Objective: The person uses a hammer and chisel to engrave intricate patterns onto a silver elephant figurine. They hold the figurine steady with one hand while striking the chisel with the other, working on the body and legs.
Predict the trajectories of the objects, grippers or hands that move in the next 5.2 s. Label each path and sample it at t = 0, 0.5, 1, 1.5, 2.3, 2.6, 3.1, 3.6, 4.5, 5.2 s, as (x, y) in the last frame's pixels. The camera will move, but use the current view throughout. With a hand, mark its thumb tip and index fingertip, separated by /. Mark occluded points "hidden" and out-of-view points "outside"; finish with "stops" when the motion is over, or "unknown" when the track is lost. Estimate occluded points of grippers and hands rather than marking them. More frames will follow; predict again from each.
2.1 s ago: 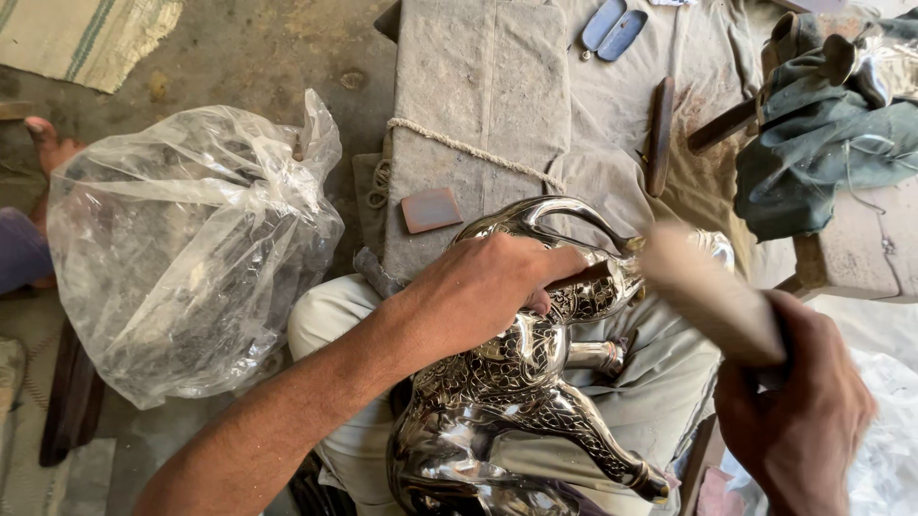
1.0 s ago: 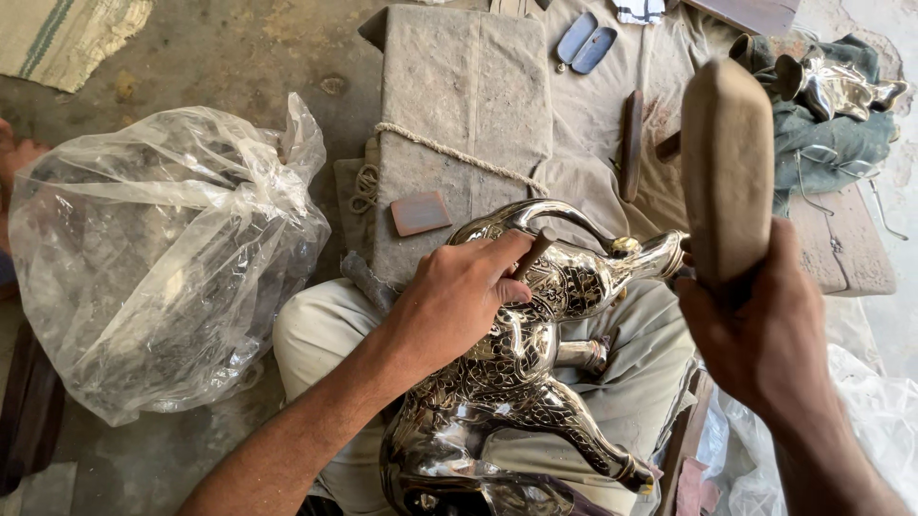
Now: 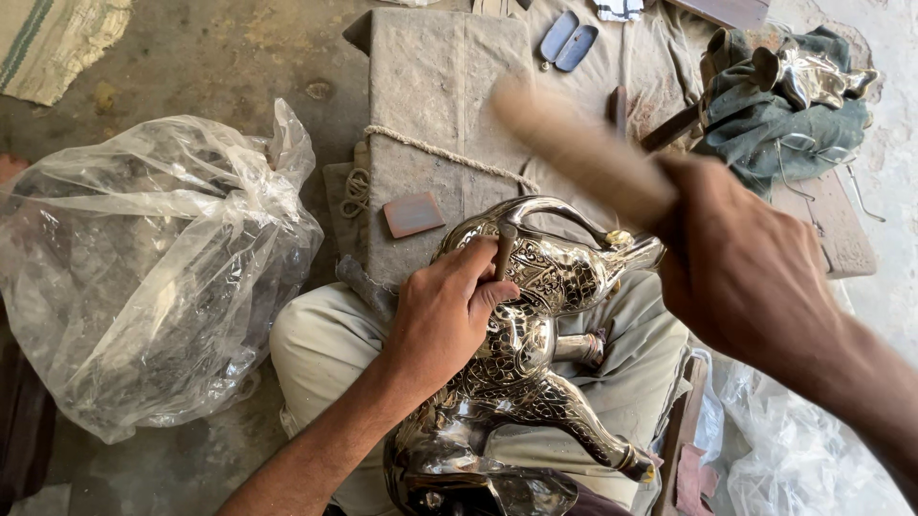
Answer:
wooden mallet stick: (638, 186) (633, 218) (652, 230) (658, 230) (761, 264) (778, 268) (704, 256) (690, 249) (702, 171) (662, 220)
small metal chisel: (503, 254) (490, 268) (480, 287) (512, 272) (562, 247) (575, 258) (568, 256) (557, 253) (530, 246) (519, 254)
left hand: (517, 289)/(499, 262) (514, 291)/(490, 286) (506, 296)/(490, 297) (501, 304)/(488, 298) (556, 275)/(571, 230) (549, 268)/(573, 245) (536, 260)/(569, 244) (516, 262)/(552, 246) (535, 274)/(523, 252) (531, 276)/(520, 252)
right hand: (667, 223)/(666, 197) (660, 220)/(647, 188) (637, 207)/(611, 163) (587, 225)/(561, 189) (717, 323)/(748, 298) (701, 322)/(738, 286) (687, 309)/(706, 265) (690, 297)/(704, 259) (693, 250)/(729, 194) (697, 239)/(702, 191)

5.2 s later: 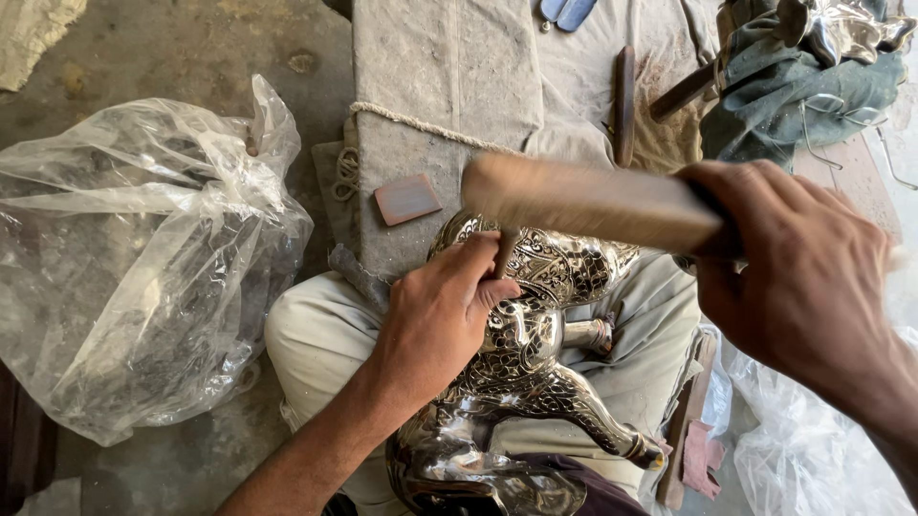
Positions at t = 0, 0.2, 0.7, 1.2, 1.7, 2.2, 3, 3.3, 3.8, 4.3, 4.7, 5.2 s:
wooden mallet stick: (660, 215) (660, 213) (660, 212) (648, 264) (730, 153) (674, 226) (752, 252) (693, 201) (734, 229) (729, 251) (721, 248) (748, 262)
small metal chisel: (503, 255) (496, 263) (490, 268) (498, 257) (506, 246) (468, 244) (497, 269) (493, 270) (493, 269) (496, 267) stops
left hand: (516, 280)/(504, 253) (516, 289)/(498, 257) (513, 287)/(487, 266) (489, 293)/(482, 287) (523, 278)/(508, 239) (493, 267)/(477, 245) (518, 280)/(508, 257) (519, 280)/(502, 262) (514, 275)/(505, 259) (515, 280)/(513, 252) (520, 280)/(516, 253) (521, 277)/(507, 270)
right hand: (698, 237)/(705, 183) (702, 229)/(702, 173) (685, 225)/(678, 174) (697, 276)/(676, 198) (697, 228)/(752, 169) (708, 272)/(723, 207) (760, 260)/(711, 200) (713, 252)/(683, 180) (709, 235)/(666, 167) (716, 230)/(661, 165) (737, 260)/(685, 183) (746, 262)/(689, 190)

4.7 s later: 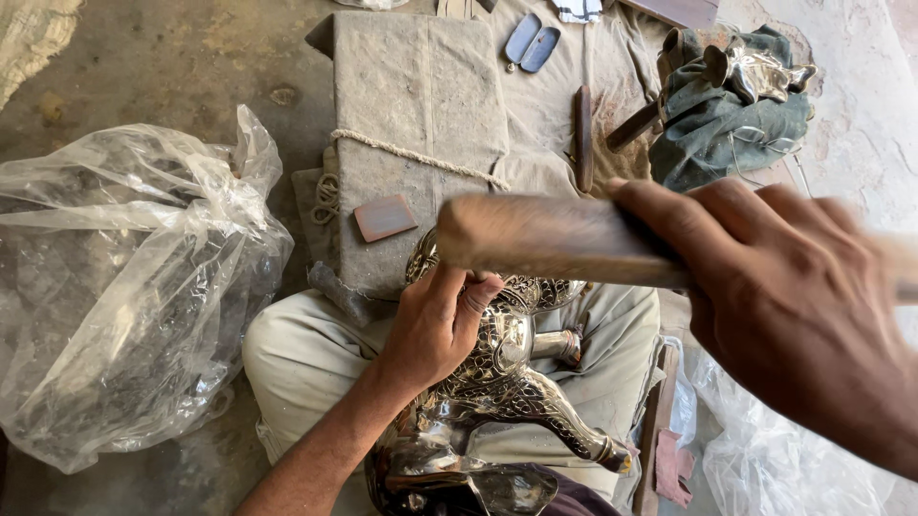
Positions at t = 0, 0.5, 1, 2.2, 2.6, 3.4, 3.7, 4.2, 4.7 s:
wooden mallet stick: (667, 247) (691, 259) (636, 191) (638, 144) (629, 187) (633, 205) (683, 226) (627, 214) (675, 207)
small metal chisel: (473, 273) (476, 272) (472, 259) (479, 256) (481, 258) (476, 273) (451, 258) (443, 269) (435, 280)
left hand: (493, 286)/(489, 261) (494, 283)/(481, 278) (491, 275)/(480, 253) (495, 279)/(488, 252) (497, 280)/(489, 256) (493, 291)/(479, 271) (474, 267)/(463, 267) (480, 278)/(471, 257) (464, 285)/(447, 284)
right hand: (682, 256)/(633, 192) (689, 260)/(637, 198) (671, 230)/(659, 173) (658, 208)/(629, 157) (666, 203)/(638, 171) (663, 224)/(638, 191) (673, 233)/(681, 207) (644, 227)/(625, 171) (657, 208)/(644, 179)

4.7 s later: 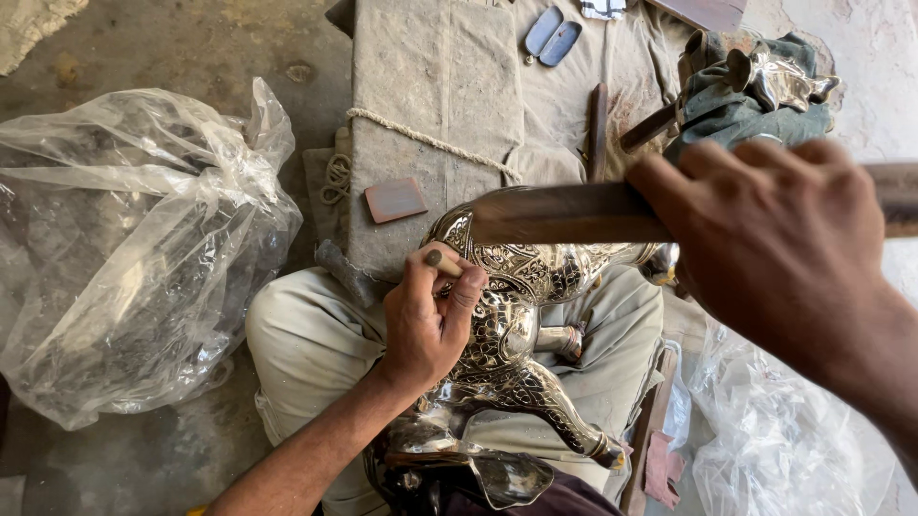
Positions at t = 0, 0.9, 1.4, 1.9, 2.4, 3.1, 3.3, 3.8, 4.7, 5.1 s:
wooden mallet stick: (688, 208) (652, 230) (588, 265) (637, 251) (663, 245) (621, 258) (688, 238) (621, 189) (590, 238) (573, 221)
small metal chisel: (446, 265) hidden hidden hidden hidden hidden (425, 285) (454, 283) stops
left hand: (475, 272)/(458, 270) (464, 292)/(459, 280) (466, 294)/(453, 281) (459, 295)/(459, 294) (460, 295)/(450, 274) (467, 301)/(464, 298) (455, 292)/(445, 291) (480, 287)/(470, 292) (477, 286)/(474, 280) (482, 285)/(475, 282)
right hand: (671, 207)/(661, 178) (625, 215)/(601, 196) (631, 231)/(615, 210) (609, 234)/(604, 201) (628, 218)/(607, 209) (611, 247)/(607, 214) (661, 236)/(663, 206) (639, 236)/(633, 194) (639, 214)/(629, 201) (635, 207)/(618, 183)

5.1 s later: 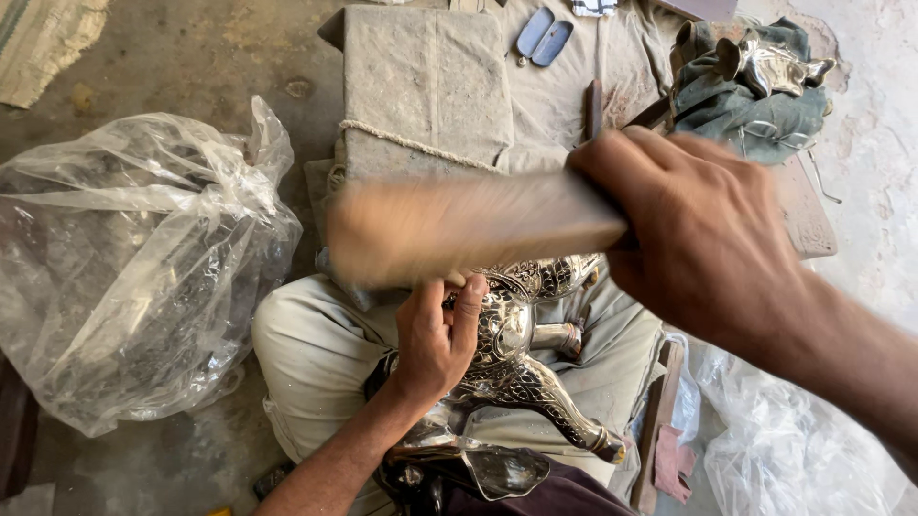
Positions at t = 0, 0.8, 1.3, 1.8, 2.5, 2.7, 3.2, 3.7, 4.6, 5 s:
wooden mallet stick: (559, 215) (616, 217) (571, 200) (640, 263) (672, 284) (702, 273) (689, 239) (649, 192) (660, 236) (686, 241)
small metal chisel: (455, 280) (451, 275) (450, 272) (418, 251) (501, 269) (501, 268) (496, 265) (492, 263) (494, 264) (473, 274)
left hand: (478, 281)/(472, 278) (473, 281)/(472, 271) (474, 278)/(464, 282) (449, 262)/(439, 255) (517, 278)/(508, 245) (518, 277)/(508, 244) (509, 275)/(500, 249) (510, 274)/(502, 248) (509, 275)/(499, 246) (498, 278)/(482, 267)
right hand: (620, 198)/(601, 175) (608, 206)/(602, 185) (594, 187)/(588, 147) (633, 300)/(661, 277) (689, 303)/(660, 246) (698, 271)/(662, 221) (691, 236)/(677, 190) (678, 229)/(663, 181) (704, 234)/(686, 197) (689, 251)/(673, 192)

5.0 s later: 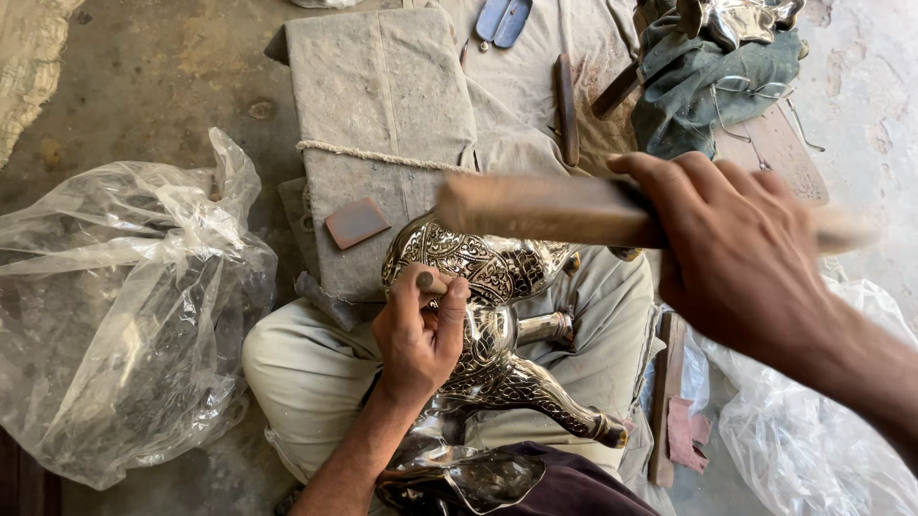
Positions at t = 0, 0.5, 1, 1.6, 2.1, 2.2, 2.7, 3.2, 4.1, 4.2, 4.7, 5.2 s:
wooden mallet stick: (645, 218) (721, 311) (647, 316) (607, 318) (612, 317) (643, 322) (619, 323) (631, 333) (650, 273) (669, 273) (697, 251) (622, 239)
small metal chisel: (433, 284) (408, 275) (504, 264) (548, 288) (542, 292) (548, 292) (545, 295) (556, 311) (461, 300) (462, 303) (463, 297) (464, 292)
left hand: (460, 284)/(441, 276) (433, 277)/(423, 260) (531, 289)/(521, 251) (534, 310)/(551, 277) (537, 312)/(543, 280) (544, 313)/(548, 281) (539, 310)/(550, 280) (527, 302)/(551, 299) (489, 302)/(470, 288) (490, 300)/(470, 285) (484, 297)/(467, 272) (489, 294)/(473, 278)
right hand: (650, 228)/(623, 168) (731, 322)/(685, 261) (612, 365)/(636, 351) (600, 354)/(631, 326) (596, 357)/(631, 339) (598, 361)/(630, 346) (602, 372)/(630, 353) (571, 366)/(592, 351) (666, 301)/(670, 239) (668, 282)/(645, 231) (645, 241)/(621, 203) (662, 251)/(637, 187)

